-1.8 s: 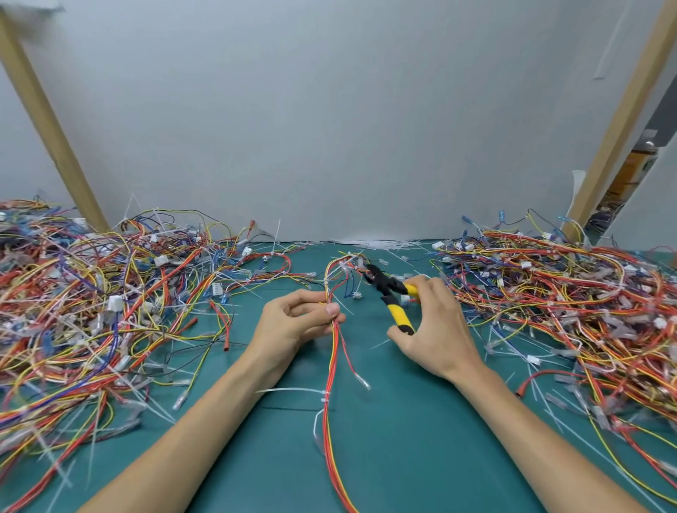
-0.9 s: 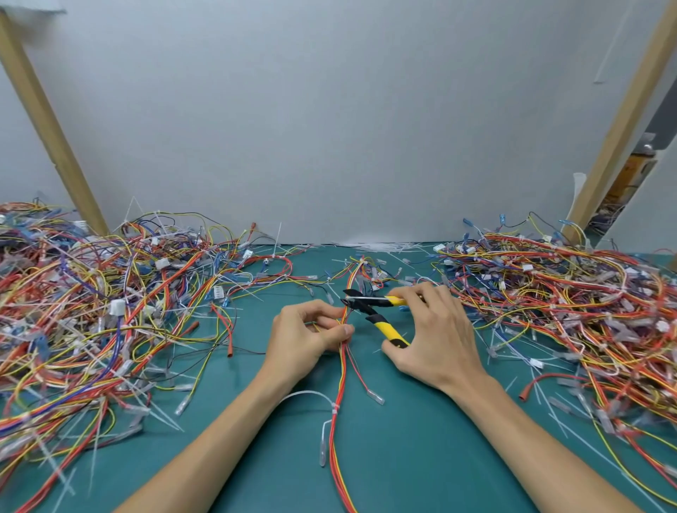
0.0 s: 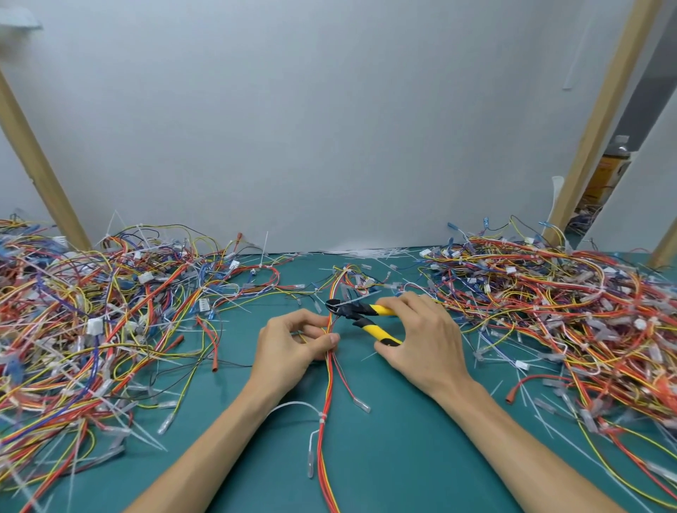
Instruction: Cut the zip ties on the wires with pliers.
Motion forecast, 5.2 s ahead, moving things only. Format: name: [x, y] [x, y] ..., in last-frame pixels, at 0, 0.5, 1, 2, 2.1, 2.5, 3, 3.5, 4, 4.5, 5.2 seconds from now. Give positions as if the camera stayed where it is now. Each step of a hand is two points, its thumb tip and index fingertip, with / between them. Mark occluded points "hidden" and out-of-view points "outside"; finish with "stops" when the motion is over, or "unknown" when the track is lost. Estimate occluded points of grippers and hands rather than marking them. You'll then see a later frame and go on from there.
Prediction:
left hand: [336, 338]/[329, 329] [335, 337]/[328, 328] [334, 336]/[327, 328] [334, 340]/[327, 332] [334, 339]/[329, 332] [333, 334]/[330, 328] [331, 321]/[331, 312] [330, 323]/[328, 318] [330, 327]/[327, 322] stops
right hand: [377, 343]/[380, 308] [369, 336]/[379, 305] [363, 330]/[374, 310] [361, 334]/[377, 324] [361, 333]/[378, 327] [364, 327]/[380, 329] [364, 305]/[360, 343] [354, 309]/[348, 338] [354, 331]/[370, 310] [356, 331]/[371, 323] [358, 333]/[377, 330]

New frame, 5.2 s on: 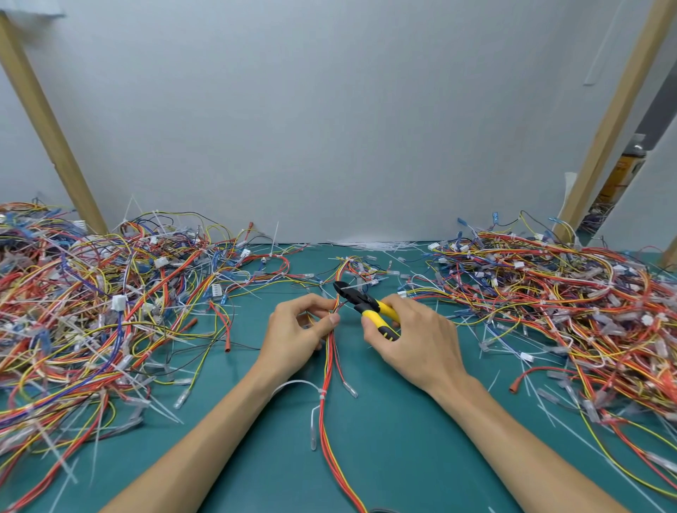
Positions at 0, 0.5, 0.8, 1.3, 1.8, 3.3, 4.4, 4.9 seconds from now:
right hand: [367, 320]/[385, 318] [364, 320]/[380, 301] [365, 320]/[382, 314] [366, 320]/[385, 321] [367, 319]/[387, 321] [367, 316]/[388, 321] [365, 320]/[380, 299] [367, 321]/[383, 311]

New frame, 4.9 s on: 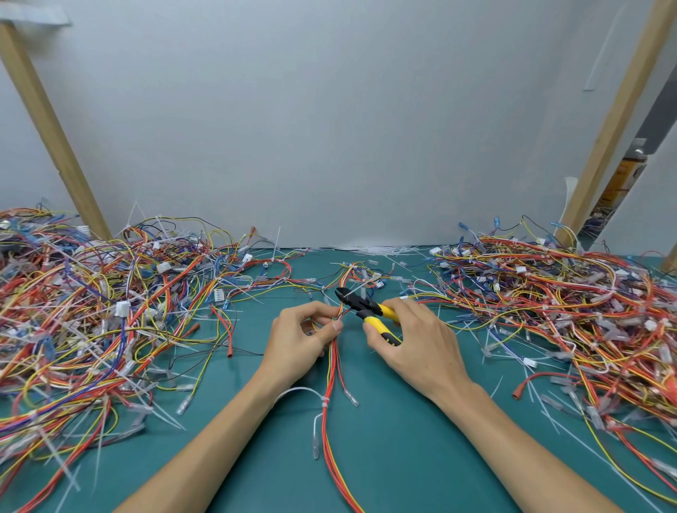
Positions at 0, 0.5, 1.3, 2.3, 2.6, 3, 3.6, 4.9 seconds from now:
right hand: [368, 327]/[384, 316] [368, 325]/[389, 327] [368, 326]/[383, 315] [366, 328]/[385, 325] [367, 328]/[381, 317] [366, 326]/[387, 328] [365, 326]/[378, 308] [363, 324]/[377, 304]

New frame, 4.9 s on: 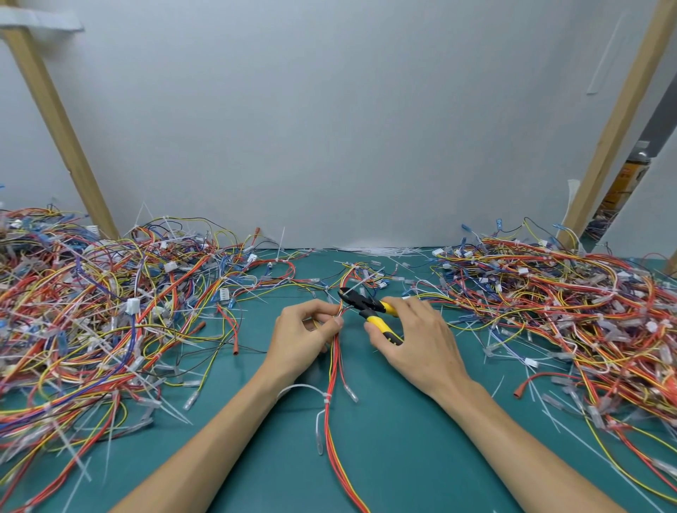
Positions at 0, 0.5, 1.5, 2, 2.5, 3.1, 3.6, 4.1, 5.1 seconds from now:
right hand: [368, 325]/[381, 305] [372, 327]/[381, 309] [388, 337]/[396, 318] [389, 343]/[403, 331] [394, 344]/[403, 329] [394, 348]/[402, 332] [396, 350]/[404, 334] stops

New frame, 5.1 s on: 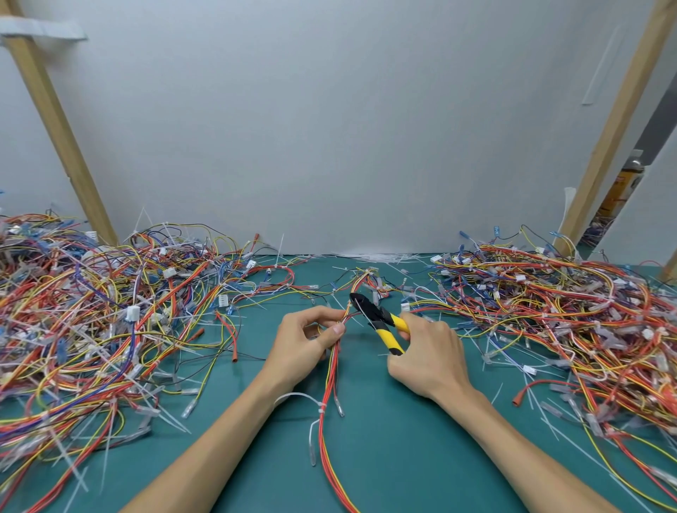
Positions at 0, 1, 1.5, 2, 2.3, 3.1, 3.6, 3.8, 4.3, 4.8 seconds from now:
yellow and black pliers: [384, 323] [439, 292] [437, 309] [431, 307] [430, 309] [429, 307] [436, 305] [435, 305] [434, 308] [426, 310]
red and yellow wire harness: [329, 383] [341, 382] [345, 384] [344, 393] [335, 389] [327, 382] [334, 389] [338, 383] [333, 388] [329, 380]
left hand: [343, 326]/[348, 320] [334, 320]/[351, 307] [350, 329]/[356, 305] [362, 323]/[358, 323] [354, 334]/[348, 327] [331, 315]/[339, 302] [348, 337]/[346, 295] [349, 331]/[329, 308] [349, 335]/[344, 321] [337, 326]/[334, 317]
right hand: [397, 358]/[406, 345] [419, 296]/[427, 298] [428, 299]/[415, 316] [420, 301]/[411, 315] [418, 303]/[410, 318] [417, 302]/[408, 315] [426, 298]/[413, 311] [426, 301]/[414, 316] [428, 295]/[410, 314] [435, 289]/[400, 317]

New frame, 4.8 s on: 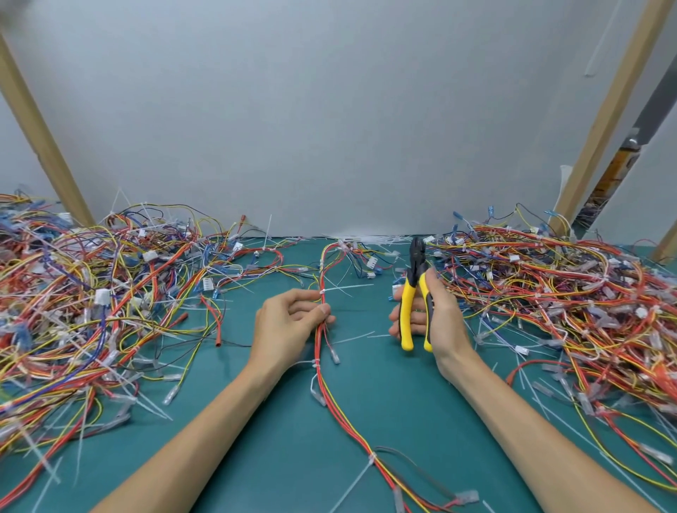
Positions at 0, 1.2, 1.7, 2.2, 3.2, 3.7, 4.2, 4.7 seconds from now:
yellow and black pliers: [417, 291] [418, 289] [382, 329] [379, 330] [377, 330] [373, 332] [369, 336] [372, 332]
red and yellow wire harness: [317, 363] [313, 363] [293, 363] [294, 370] stops
left hand: [325, 308]/[322, 299] [325, 305]/[319, 298] [316, 307]/[314, 300] [330, 318]/[328, 310] [331, 321]/[328, 314] [332, 323]/[328, 319] [331, 324]/[329, 317] [320, 308]/[322, 300]
right hand: [426, 269]/[391, 298] [421, 267]/[390, 296] [372, 295]/[343, 349] [373, 297]/[338, 345] [366, 300]/[343, 342] [357, 309]/[342, 346] [352, 311]/[339, 348] [362, 305]/[334, 348]

